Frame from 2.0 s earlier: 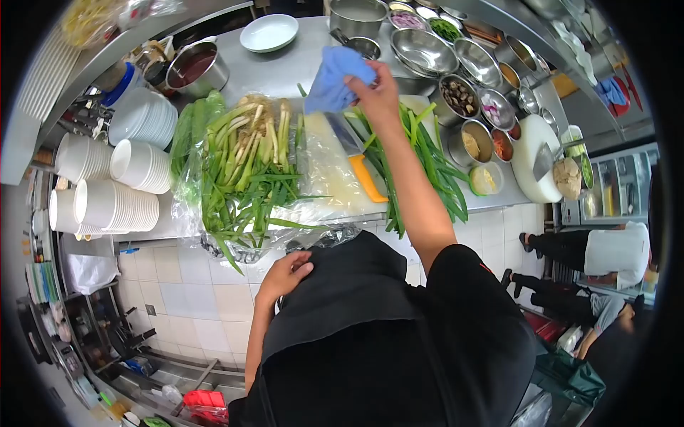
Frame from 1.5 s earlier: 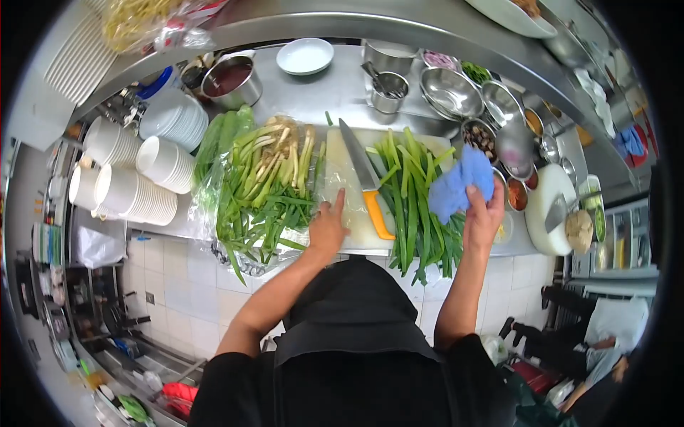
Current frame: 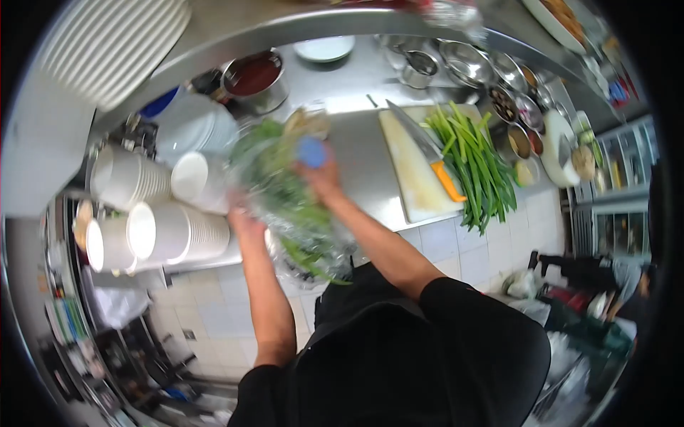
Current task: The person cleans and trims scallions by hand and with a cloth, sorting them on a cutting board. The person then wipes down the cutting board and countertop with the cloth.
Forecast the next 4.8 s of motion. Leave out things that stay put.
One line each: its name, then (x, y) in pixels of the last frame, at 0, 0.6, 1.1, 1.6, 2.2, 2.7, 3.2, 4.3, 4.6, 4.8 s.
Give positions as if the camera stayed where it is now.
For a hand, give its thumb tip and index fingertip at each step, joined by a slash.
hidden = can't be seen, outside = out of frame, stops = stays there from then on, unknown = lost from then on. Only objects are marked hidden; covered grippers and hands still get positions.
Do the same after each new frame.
blue cloth: (311, 152) (355, 80) (377, 202) (499, 328) (474, 313) (475, 267) (483, 251) (513, 310) (531, 287) (542, 257)
clear plastic sheet with scallion trimmings: (286, 197) (291, 182) (284, 158) (280, 188) stops
left hand: (237, 187)/(248, 175) (308, 205)/(290, 180) (301, 186)/(280, 171) (320, 182)/(297, 167) (483, 333)/(471, 322) (415, 210)/(411, 198) (392, 161)/(387, 158) (552, 315)/(552, 310) (530, 257)/(519, 247) (502, 204)/(489, 196)
right hand: (295, 163)/(310, 141) (348, 85)/(361, 77) (371, 216)/(368, 204) (500, 337)/(507, 334) (480, 309)/(482, 297) (482, 255)/(477, 254) (486, 246)/(486, 233) (520, 304)/(518, 302) (536, 280)/(533, 276) (548, 252)/(545, 247)

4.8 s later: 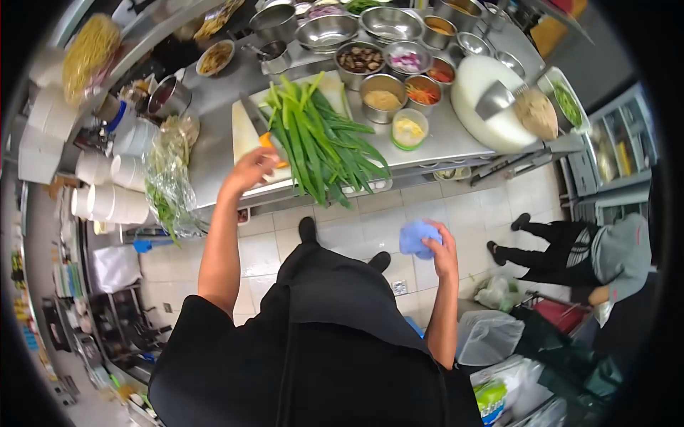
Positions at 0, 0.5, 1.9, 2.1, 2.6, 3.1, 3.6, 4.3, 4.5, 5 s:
blue cloth: (419, 239) (334, 127) (269, 121) (203, 152) (207, 164) (216, 158) (189, 136) (258, 128) (240, 115) (283, 138)
large bunch of scallions: (318, 139) (317, 138) (255, 122) (204, 154) (204, 165) stops
short scallion piece: hidden hidden hidden hidden hidden hidden hidden hidden (183, 91) (216, 109)
left hand: (279, 159)/(278, 154) (295, 107)/(275, 111) (239, 86)/(245, 90) (188, 116)/(207, 118) (199, 139)/(186, 135) (215, 158)/(211, 146) (186, 126)/(190, 123) (214, 114)/(211, 116) (197, 86)/(202, 87) (220, 97)/(224, 97)
right hand: (427, 232)/(427, 225) (329, 98)/(336, 103) (241, 90)/(257, 91) (188, 122)/(205, 114) (218, 132)/(220, 118) (302, 105)/(307, 97) (298, 143)/(296, 141) (253, 126)/(256, 122) (251, 96)/(240, 99) (273, 137)/(291, 115)

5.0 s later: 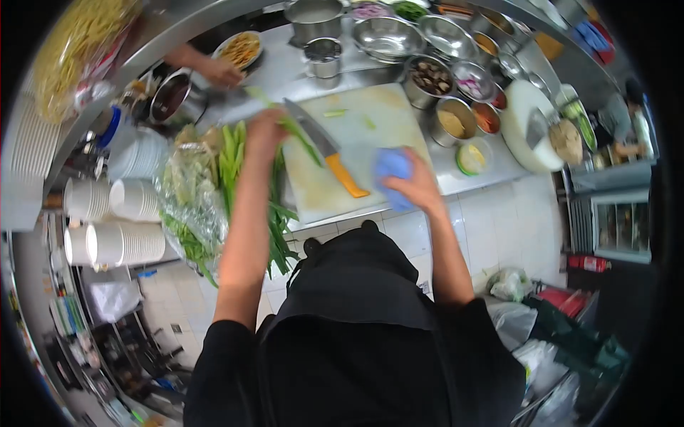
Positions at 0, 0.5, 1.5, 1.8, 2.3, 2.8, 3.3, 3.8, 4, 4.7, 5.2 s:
blue cloth: (393, 176) (407, 186) (449, 162) (474, 171) (418, 176) (285, 119) (287, 141) (474, 192) (466, 187) (241, 123) (250, 160)
short scallion piece: (294, 128) (367, 148) (367, 148) (367, 148) (367, 148) (367, 148) (367, 148) hidden hidden hidden hidden
scallion stalk: hidden hidden (246, 133) (384, 152) (382, 145) stops
scallion stalk: hidden hidden hidden hidden hidden (281, 186) (250, 127) (357, 142) stops
scallion stalk: hidden hidden hidden hidden hidden hidden hidden hidden hidden (259, 184) (211, 149)
left hand: (281, 106)/(283, 107) (260, 137)/(248, 136) (182, 81)/(194, 77) (348, 77)/(354, 81) (275, 152)/(260, 148) (273, 144)/(276, 136) (233, 94)/(240, 88) (334, 100)/(331, 106) (286, 135)/(276, 130) (261, 147)/(261, 134) (155, 96)/(166, 105)
right hand: (386, 176)/(397, 147) (412, 186)/(409, 159) (438, 170)/(441, 149) (469, 169)/(475, 148) (418, 182)/(420, 146) (269, 105)/(279, 91) (275, 157)/(280, 120) (459, 199)/(465, 170) (465, 193)/(462, 165) (241, 130)/(249, 105) (241, 172)/(231, 149)

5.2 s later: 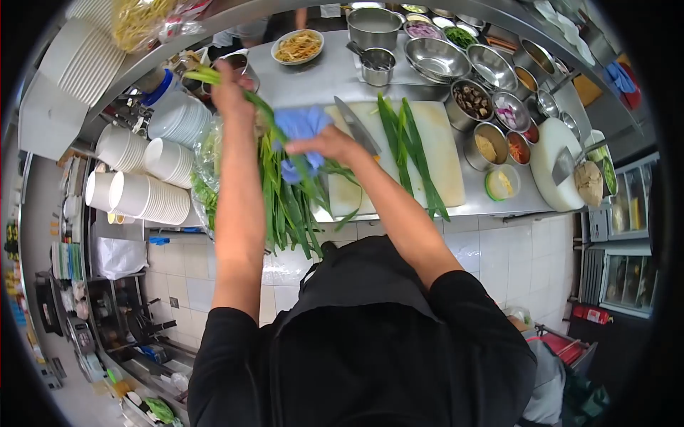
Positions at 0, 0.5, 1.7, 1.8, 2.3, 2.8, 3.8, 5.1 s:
blue cloth: (302, 137) (480, 183) (361, 211) (413, 217) (493, 225) (377, 137) (470, 203) (488, 208)
scallion stalk: (267, 120) (387, 132) hidden hidden hidden hidden hidden hidden
scallion stalk: hidden hidden (258, 143) (284, 145) (432, 155) hidden hidden hidden
scallion stalk: hidden hidden hidden hidden hidden (305, 127) (407, 144) hidden
left hand: (224, 60)/(232, 71) (358, 71)/(359, 86) (191, 96)/(210, 79) (215, 97)/(235, 85) (346, 118)/(334, 111) (297, 92)/(302, 94) (327, 139)/(320, 133) (365, 105)/(363, 108)
right hand: (293, 145)/(286, 124) (485, 187)/(472, 162) (360, 227)/(346, 186) (414, 235)/(403, 192) (512, 229)/(497, 202) (372, 128)/(366, 113) (457, 201)/(465, 177) (470, 214)/(480, 191)

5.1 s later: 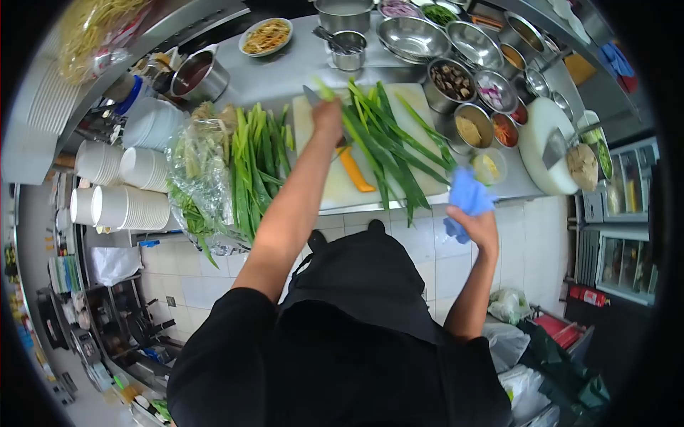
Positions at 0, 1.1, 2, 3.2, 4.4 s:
blue cloth: (468, 201) (288, 87) (474, 195) (390, 188) (232, 91)
scallion stalk: hidden (266, 184) (370, 140) hidden hidden
left hand: (331, 93)/(332, 97) (274, 129)/(284, 126) (333, 91)/(325, 92) (249, 137)/(234, 138) (225, 98)/(234, 91)
right hand: (447, 208)/(460, 181) (276, 74)/(289, 61) (460, 196)/(469, 177) (378, 187)/(384, 177) (234, 88)/(229, 90)

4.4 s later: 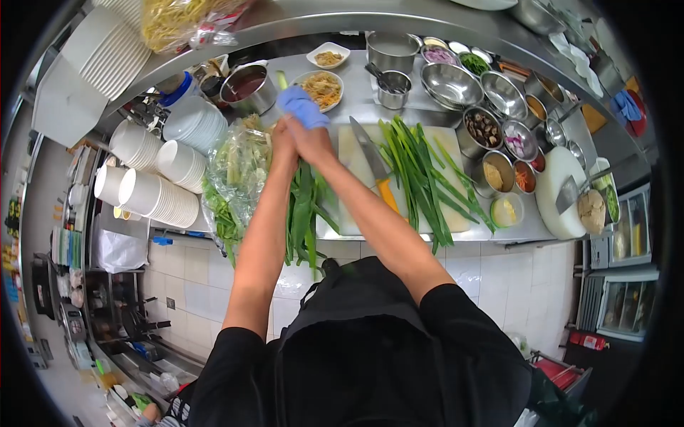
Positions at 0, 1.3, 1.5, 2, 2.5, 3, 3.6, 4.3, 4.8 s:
blue cloth: (302, 108) (432, 222) (501, 224) (419, 193) (385, 213) (482, 181) (406, 113) (465, 169) (341, 104)
scallion stalk: hidden (349, 174) (392, 172) hidden hidden hidden hidden hidden hidden
scallion stalk: hidden hidden hidden (305, 197) (339, 168) hidden hidden hidden hidden
small handful of scallions: hidden hidden hidden hidden hidden hidden hidden (289, 184) (316, 169)
left hand: (287, 113)/(296, 108) (297, 113)/(303, 117) (370, 130)/(367, 131) (322, 163)/(318, 159) (303, 111)/(302, 105) (417, 158)/(394, 140) (412, 166)/(394, 147) (303, 151)/(292, 149) (336, 123)/(340, 116)
right hand: (305, 105)/(299, 106) (429, 240)/(431, 211) (490, 229)/(496, 216) (430, 193)/(422, 181) (378, 228)/(376, 189) (480, 178)/(481, 173) (397, 122)/(395, 109) (462, 151)/(465, 141) (337, 107)/(350, 97)

